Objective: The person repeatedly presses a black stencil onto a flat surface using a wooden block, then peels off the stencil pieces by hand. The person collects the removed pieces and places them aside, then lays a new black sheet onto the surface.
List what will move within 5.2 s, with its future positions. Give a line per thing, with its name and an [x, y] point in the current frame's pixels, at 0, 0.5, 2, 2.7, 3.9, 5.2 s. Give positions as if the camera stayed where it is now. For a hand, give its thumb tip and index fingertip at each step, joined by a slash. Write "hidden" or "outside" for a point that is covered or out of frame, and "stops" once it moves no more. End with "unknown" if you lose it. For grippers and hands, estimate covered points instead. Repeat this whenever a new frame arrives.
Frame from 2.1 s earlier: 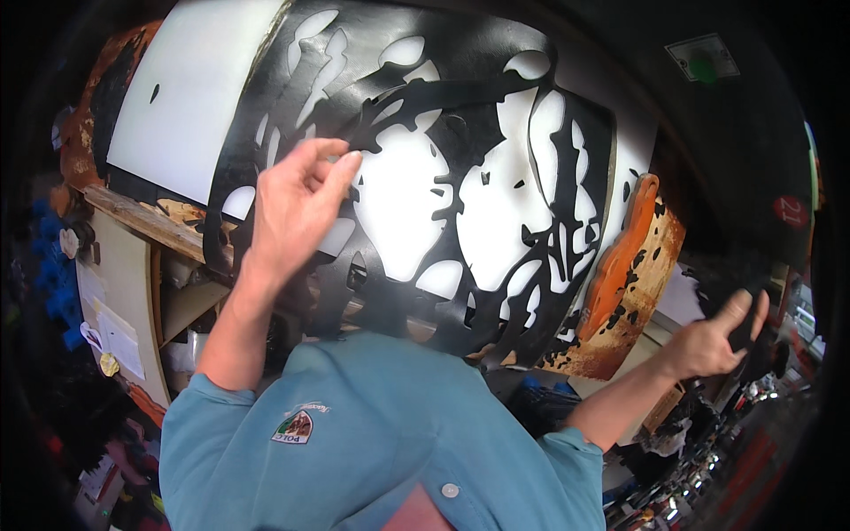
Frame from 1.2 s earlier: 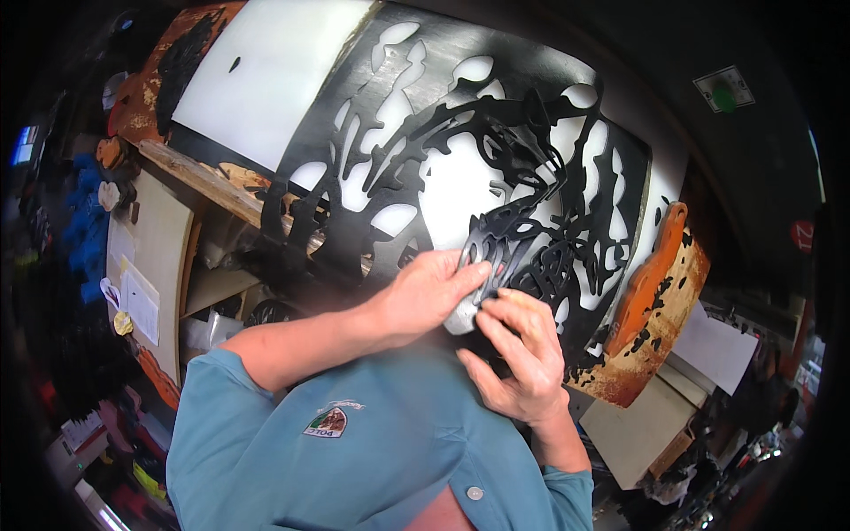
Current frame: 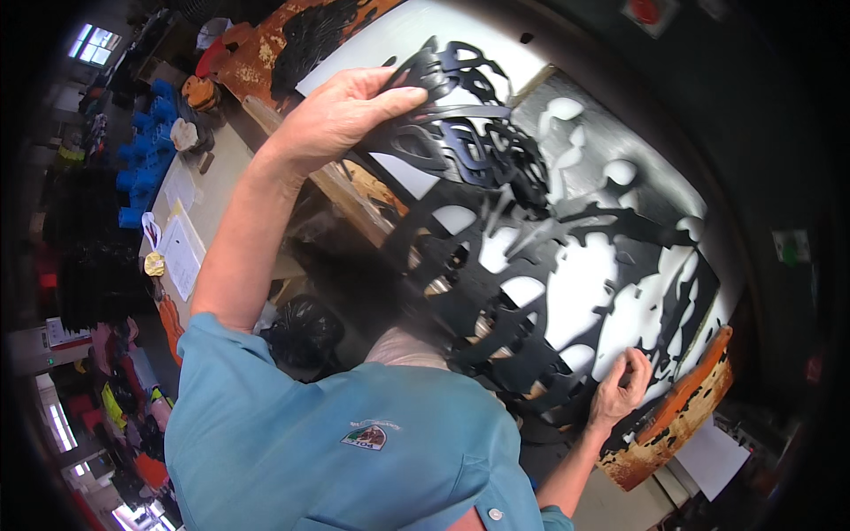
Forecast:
bunch of black cut-out pieces: [462, 126] [414, 20] [317, 33] stops
black sheet with cut-out holes: [551, 265] [551, 265] [551, 265] [562, 263] [383, 319] [404, 329]
orange wooden die block: [680, 392] [680, 392] [680, 392] [693, 371] [689, 390] [689, 390]
left hand: [421, 95]/[435, 102] outside/[399, 7] [367, 70]/[372, 64] [429, 138]/[419, 140] [352, 245]/[349, 256] [445, 322]/[428, 330]
right hand: [623, 359]/[628, 351] [633, 359]/[639, 353] [622, 357]/[629, 349] [651, 389]/[682, 402] [594, 228]/[607, 215] [380, 369]/[421, 344]

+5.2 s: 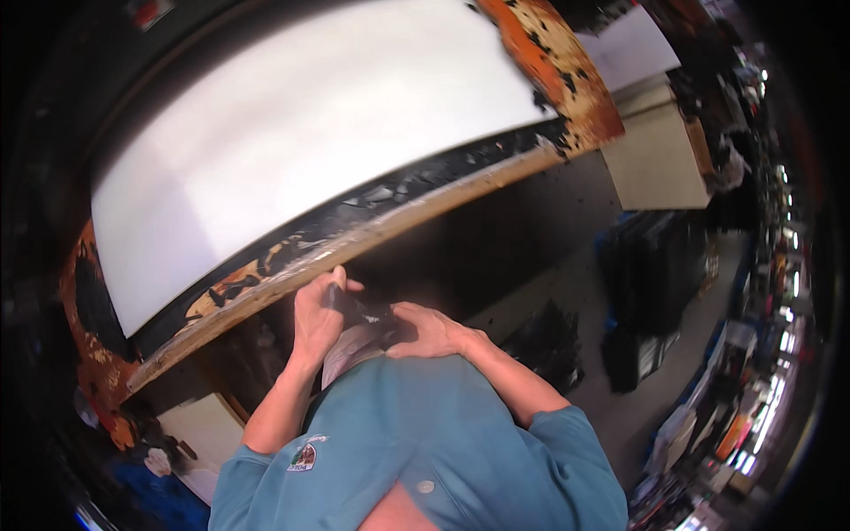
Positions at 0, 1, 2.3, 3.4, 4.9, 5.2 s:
black sheet with cut-out holes: [365, 319] [535, 315] [576, 438] [602, 369] hidden hidden
left hand: [345, 273]/[356, 293] [643, 314]/[630, 297] [598, 402]/[589, 389] [774, 317]/[779, 310] [676, 242]/[680, 227] [677, 245]/[680, 229]
right hand: [392, 355]/[384, 306] [577, 381]/[580, 374] [640, 466]/[645, 468] [600, 377]/[595, 377] [695, 249]/[700, 250] [696, 238]/[702, 239]

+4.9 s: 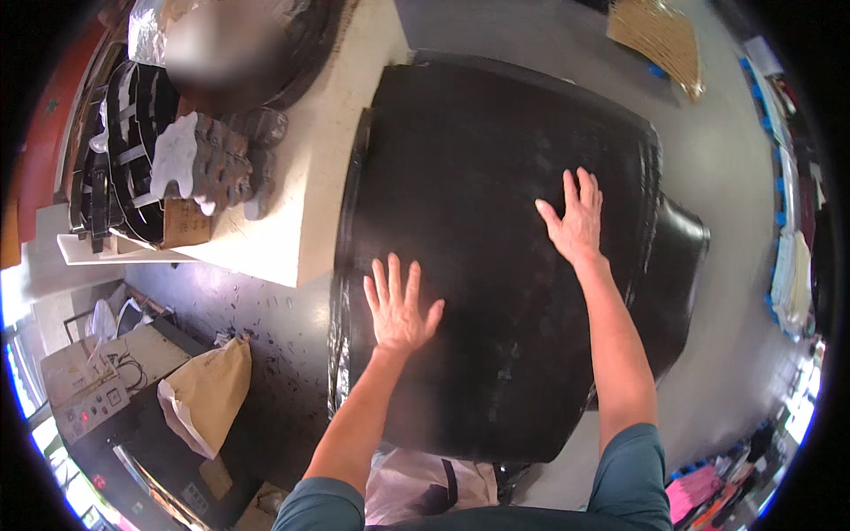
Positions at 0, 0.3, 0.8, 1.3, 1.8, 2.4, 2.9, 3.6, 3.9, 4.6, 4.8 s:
uncut glossy black sheet: [498, 252] [498, 252] [500, 247] [492, 334] [461, 407] outside outside [268, 516] outside [225, 522] [222, 515]
left hand: [438, 304]/[412, 264] [443, 309]/[417, 267] [443, 309]/[418, 266] [443, 311]/[427, 286] [433, 416]/[424, 389] outside outside/[283, 517] outside outside outside outside
right hand: [540, 201]/[566, 170] [522, 165]/[552, 121] [527, 146]/[551, 110] [529, 391]/[531, 384] outside unknown

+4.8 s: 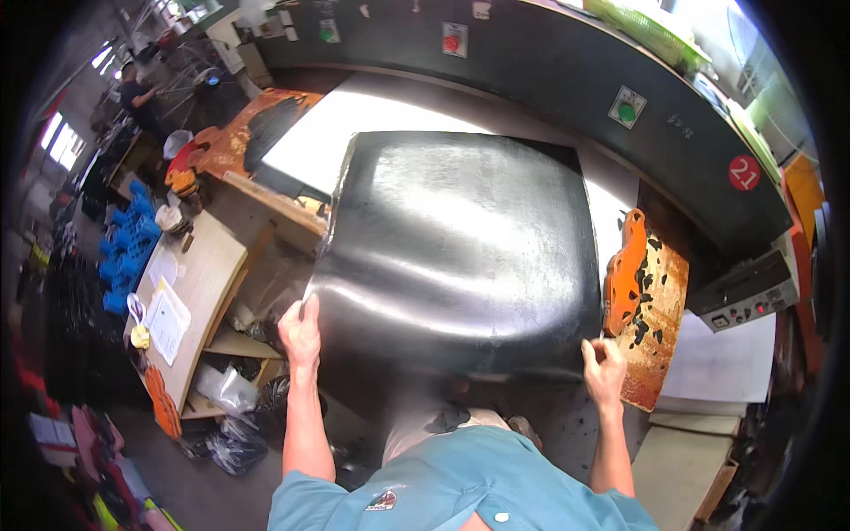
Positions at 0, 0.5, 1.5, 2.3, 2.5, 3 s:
uncut glossy black sheet: [458, 252] [454, 227] [469, 217] [493, 210] [493, 216] [504, 212]
left hand: [314, 296]/[316, 310] [295, 235]/[301, 242] [403, 118]/[387, 130] [408, 132]/[402, 125] [422, 145]/[412, 124] [493, 210]/[497, 176]
right hand: [583, 343]/[588, 347] [545, 376]/[557, 388] [602, 212]/[610, 234] [605, 227]/[619, 227] [602, 223]/[622, 224] [594, 296]/[640, 281]

